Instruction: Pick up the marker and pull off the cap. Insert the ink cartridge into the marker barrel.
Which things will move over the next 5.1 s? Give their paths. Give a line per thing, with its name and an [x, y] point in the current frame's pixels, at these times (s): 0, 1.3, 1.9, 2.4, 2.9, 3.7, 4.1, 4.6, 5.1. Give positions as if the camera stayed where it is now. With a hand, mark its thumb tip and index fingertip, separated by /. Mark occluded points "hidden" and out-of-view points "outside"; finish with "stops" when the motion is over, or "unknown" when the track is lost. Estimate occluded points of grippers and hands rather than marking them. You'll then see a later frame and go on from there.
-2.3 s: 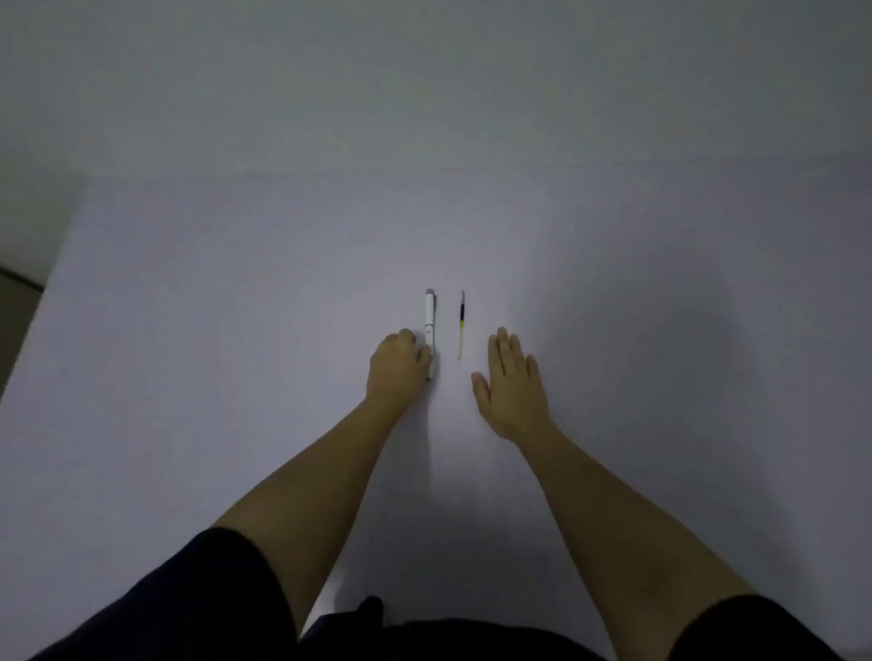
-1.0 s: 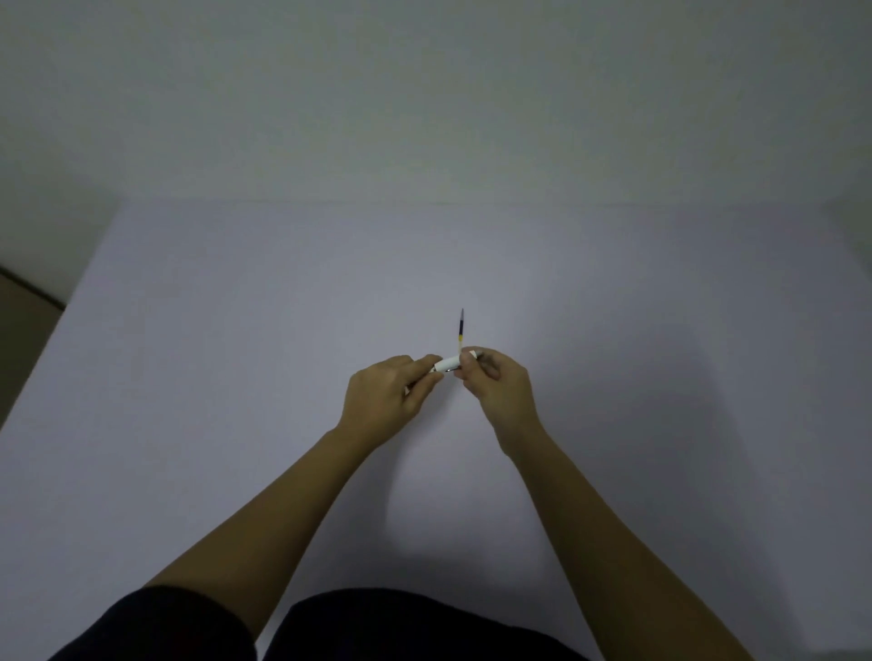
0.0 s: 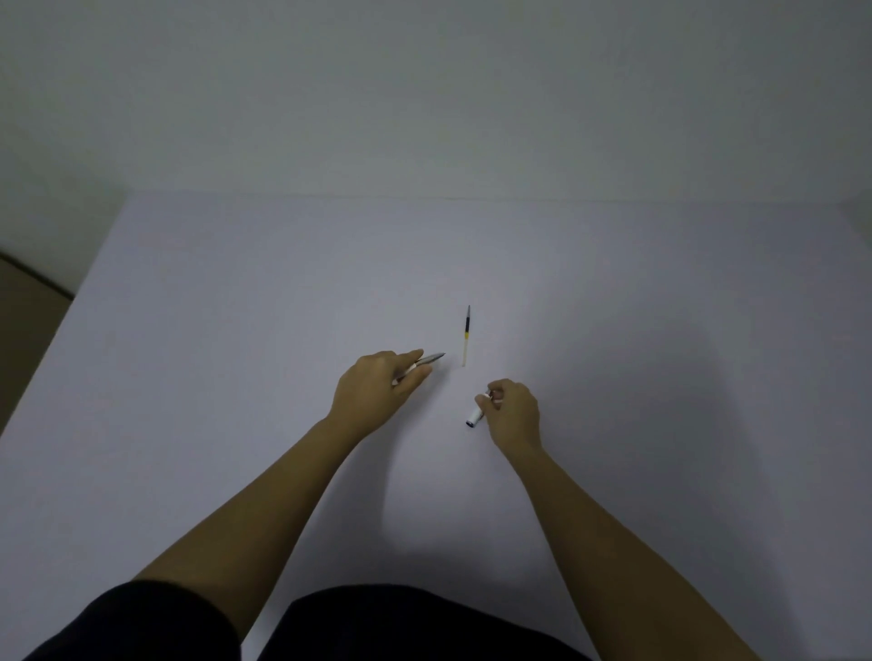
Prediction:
white marker barrel: [403, 373] [415, 346] [418, 338] [418, 337] [418, 341] [424, 343] [419, 347] [401, 349] [403, 350]
grey metallic marker tip: [431, 358] [462, 341] [462, 337] [469, 334] [462, 340] [475, 338] [493, 332] [525, 341] [495, 419]
white ink cartridge with black point: hidden hidden hidden hidden hidden hidden [458, 343] [436, 342] [436, 344]
left hand: [425, 360]/[421, 344] [429, 345]/[421, 359] [429, 334]/[418, 350] [430, 336]/[432, 343] [428, 339]/[432, 346] [437, 342]/[445, 344] [433, 345]/[439, 351] [414, 347]/[423, 355] [414, 347]/[419, 362]
right hand: [481, 396]/[490, 390] [453, 347]/[450, 346] [467, 324]/[463, 338] [459, 337]/[464, 336] [465, 332]/[467, 349] [468, 340]/[475, 334] [481, 339]/[484, 330] [518, 349]/[520, 340] [491, 415]/[514, 401]

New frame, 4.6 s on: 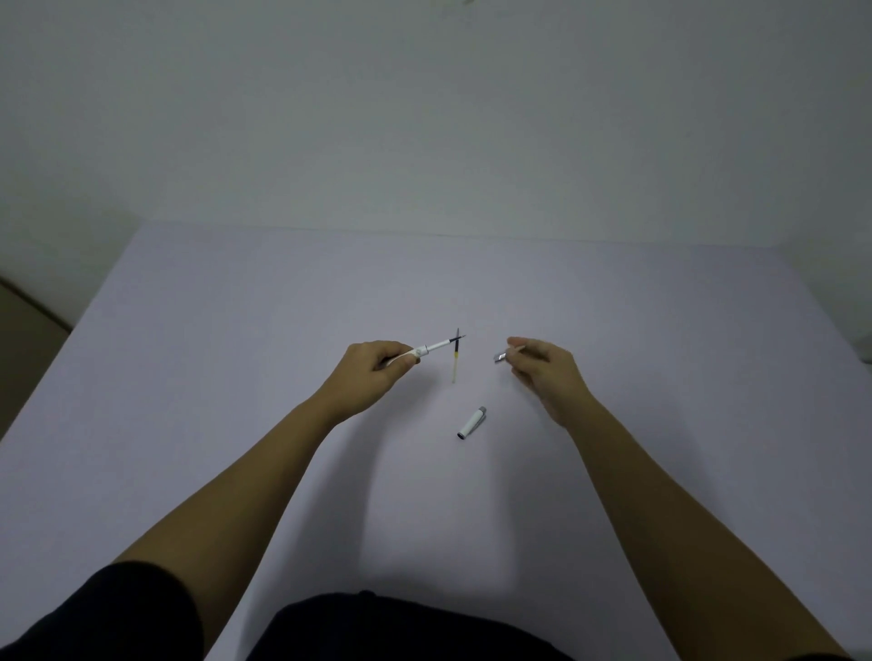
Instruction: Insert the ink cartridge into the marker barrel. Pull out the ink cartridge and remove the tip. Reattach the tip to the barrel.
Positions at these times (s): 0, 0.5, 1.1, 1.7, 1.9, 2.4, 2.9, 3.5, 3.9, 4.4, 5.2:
white marker barrel: [401, 357] [402, 358] [423, 350] [408, 340] [411, 331] [410, 328] [390, 327] [403, 324] [421, 315] [428, 304] [422, 305]
grey metallic marker tip: [510, 353] [484, 430] stops
white ink cartridge with black point: [433, 346] [433, 348] [449, 335] [463, 367] stops
clear ink cartridge with black and yellow bands: [455, 356] [455, 356] [455, 356] [455, 356] [455, 356] [453, 349] [431, 344] [464, 281] [471, 282] [453, 291] [447, 293]
left hand: [413, 354]/[420, 363] [413, 355]/[416, 369] [430, 346]/[424, 367] [419, 333]/[404, 357] [423, 325]/[411, 349] [421, 320]/[407, 344] [404, 318]/[382, 348] [413, 317]/[401, 342] [430, 312]/[421, 337] [438, 298]/[437, 325] [429, 300]/[426, 321]
right hand: [504, 361]/[505, 354] [480, 426]/[500, 414] [459, 339]/[452, 334] [465, 347]/[469, 354] [463, 348]/[469, 353] [455, 341]/[462, 340] [439, 346]/[444, 341] [467, 279]/[468, 278] [471, 278]/[469, 276] [467, 274]/[460, 283] [459, 284]/[453, 283]

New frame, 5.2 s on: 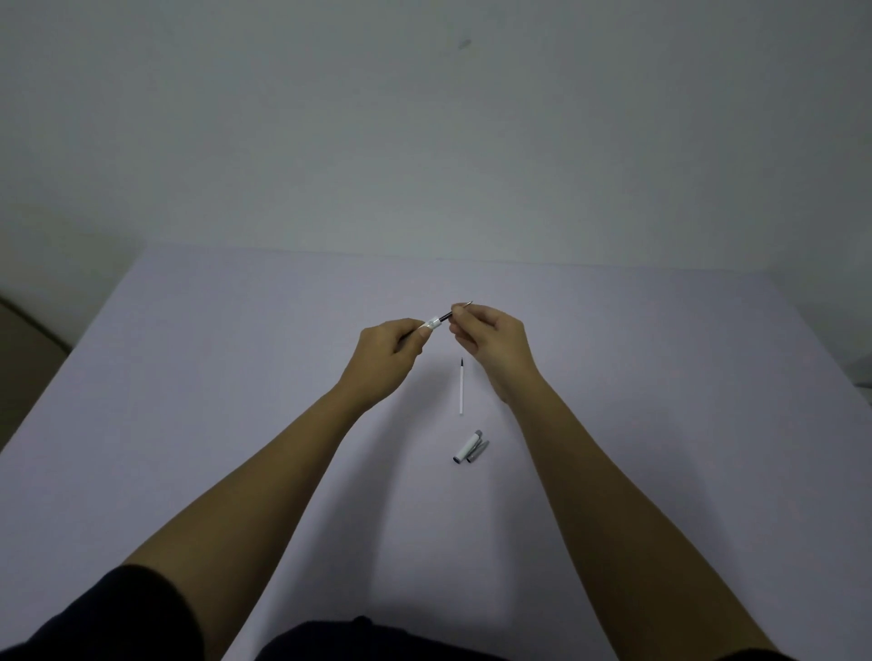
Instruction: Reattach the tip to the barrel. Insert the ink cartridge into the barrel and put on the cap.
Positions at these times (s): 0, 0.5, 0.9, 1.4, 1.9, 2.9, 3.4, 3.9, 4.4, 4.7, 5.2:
white marker barrel: [418, 330] [415, 328] [415, 339] [409, 348] [413, 356] [421, 353] [418, 349] [422, 341] [425, 334] stops
grey metallic marker tip: [478, 451] [478, 451] [477, 453] [487, 385] [489, 330] [462, 348] [459, 346] [465, 333] [472, 325] [473, 324] [465, 329]
clear ink cartridge with black and yellow bands: [443, 319] [436, 313] [436, 326] [432, 335] [437, 347] hidden hidden hidden hidden hidden hidden
left hand: [426, 326]/[422, 345] [421, 321]/[427, 329] [423, 333]/[427, 343] [420, 342]/[415, 366] [426, 351]/[415, 373] [433, 353]/[433, 362] [429, 349]/[432, 355] [432, 340]/[436, 350] [433, 335]/[436, 343] stops
right hand: [455, 309]/[449, 309] [485, 384]/[484, 386] [476, 444]/[489, 443] [491, 379]/[493, 373] [500, 328]/[502, 322] [468, 335]/[465, 347] [468, 333]/[464, 341] [470, 321]/[472, 334] [472, 328]/[468, 316] [469, 333]/[466, 320] [469, 322]/[465, 321]

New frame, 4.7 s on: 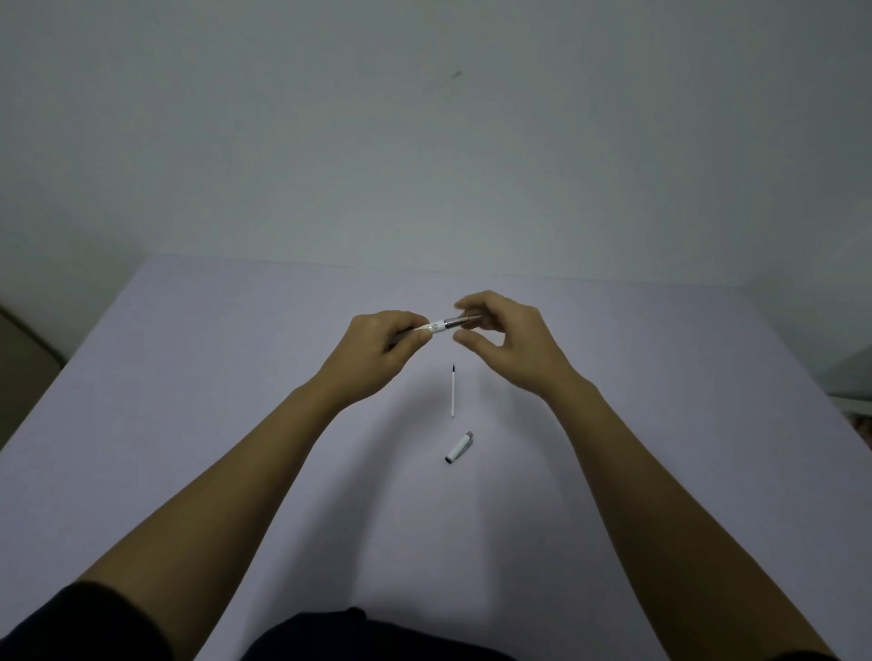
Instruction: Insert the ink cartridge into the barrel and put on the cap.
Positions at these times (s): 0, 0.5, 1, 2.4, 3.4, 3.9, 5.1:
white marker barrel: [418, 328] [418, 330] [417, 332] [408, 360] [399, 353] [405, 345] [424, 389]
white marker cap: [459, 447] [459, 447] [459, 447] [457, 446] [482, 319] [461, 326] [427, 360]
grey metallic marker tip: [462, 320] [455, 325] [459, 325] [444, 347] [438, 337] [436, 334] hidden
left hand: [426, 329]/[428, 338] [424, 328]/[427, 335] [426, 330]/[430, 338] [412, 356]/[415, 359] [404, 351]/[408, 354] [411, 342]/[414, 346] [427, 387]/[420, 399]
right hand: [459, 329]/[455, 318] [459, 319]/[455, 319] [458, 323]/[454, 324] [464, 427]/[477, 426] [490, 308]/[496, 311] [464, 313]/[471, 318] [465, 398]/[472, 380]

